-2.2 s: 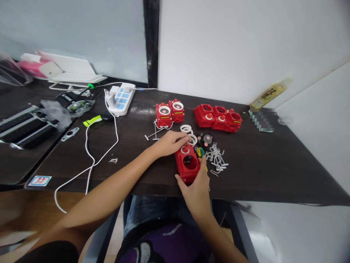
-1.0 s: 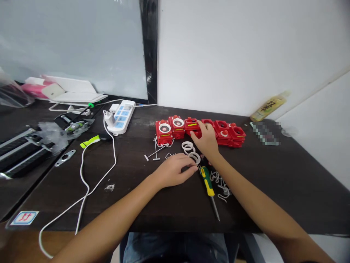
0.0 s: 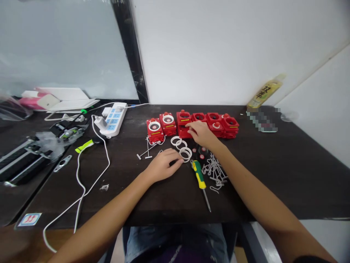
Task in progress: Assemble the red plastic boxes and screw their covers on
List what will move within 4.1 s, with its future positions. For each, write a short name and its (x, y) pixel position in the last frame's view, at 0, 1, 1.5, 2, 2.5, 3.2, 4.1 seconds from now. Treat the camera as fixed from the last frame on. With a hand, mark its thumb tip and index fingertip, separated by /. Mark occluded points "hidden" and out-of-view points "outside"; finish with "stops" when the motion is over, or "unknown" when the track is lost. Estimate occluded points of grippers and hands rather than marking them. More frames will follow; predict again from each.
red plastic box with white ring cover: (168, 123) (168, 123) (168, 123) (168, 123) (168, 123) (168, 123) (170, 115)
white plastic rings: (185, 153) (185, 153) (187, 157) (185, 158) (183, 150) (185, 144) (185, 147)
left hand: (183, 160)/(183, 163) (174, 142)/(177, 138) (147, 129)/(148, 124) (150, 133)/(151, 125) (153, 134)/(150, 124) (164, 122)/(166, 117) (171, 117)/(172, 109)
right hand: (189, 131)/(185, 128) (190, 131)/(186, 130) (187, 164)/(186, 154) (186, 164)/(181, 152) (182, 155)/(180, 145) (185, 147)/(184, 138) (182, 153)/(183, 138)

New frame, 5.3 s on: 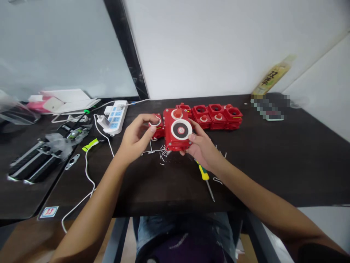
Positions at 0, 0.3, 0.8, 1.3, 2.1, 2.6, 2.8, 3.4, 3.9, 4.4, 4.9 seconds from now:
red plastic box with white ring cover: (178, 129) (183, 129) (184, 136) (181, 162) (182, 170) stops
T-shaped metal key on white cord: (154, 151) (153, 151) (151, 156) (171, 194) (176, 197) (182, 194) (181, 194) (185, 200) (189, 195) (188, 198) (189, 195)
left hand: (156, 128)/(158, 122) (147, 151)/(149, 148) (141, 161)/(142, 163) (163, 194)/(165, 198) (174, 178)/(178, 166) (178, 194)/(177, 193) (176, 193)/(176, 195) (181, 199)/(184, 199) (178, 196)/(184, 198) (190, 197)/(190, 194) (190, 197)/(188, 196)
right hand: (185, 135)/(184, 119) (192, 134)/(189, 120) (191, 139)/(190, 129) (183, 164)/(189, 155) (199, 170)/(197, 168) (191, 196)/(184, 195) (190, 197)/(186, 192) (188, 200)/(186, 199) (195, 196)/(195, 198) (192, 198)/(189, 200) (194, 197)/(191, 197)

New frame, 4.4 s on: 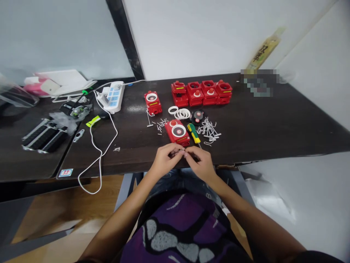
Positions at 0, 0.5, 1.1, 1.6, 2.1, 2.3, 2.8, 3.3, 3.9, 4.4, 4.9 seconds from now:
left hand: (185, 152)/(185, 152) (184, 152)/(183, 153) (178, 147)/(176, 153) (182, 150)/(182, 150) (181, 149)/(181, 150) (181, 150)/(181, 151) (182, 148)/(182, 151) (182, 150)/(182, 153) (180, 150)/(181, 143) (177, 147)/(179, 144) (183, 153)/(183, 150)

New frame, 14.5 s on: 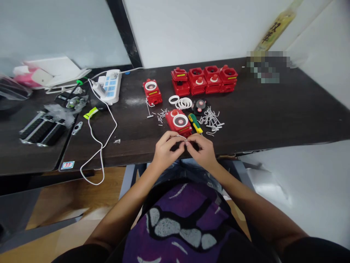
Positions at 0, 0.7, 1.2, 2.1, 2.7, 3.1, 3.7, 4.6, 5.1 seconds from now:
T-shaped metal key on white cord: (184, 139) (183, 141) (185, 141) (184, 140) (186, 141) (185, 137) (178, 135) (174, 144) (178, 154)
left hand: (182, 142)/(186, 140) (182, 142)/(184, 143) (183, 143)/(187, 140) (182, 140)/(184, 140) (185, 141)/(186, 141) (178, 136)/(180, 133) (175, 134)/(174, 131) (171, 134)/(169, 135) (166, 128)/(164, 129)
right hand: (187, 142)/(186, 144) (185, 144)/(184, 146) (187, 142)/(186, 145) (187, 143)/(185, 142) (185, 144)/(185, 143) (190, 141)/(189, 143) (201, 137)/(200, 135) (175, 160)/(174, 160) (181, 160)/(178, 162)

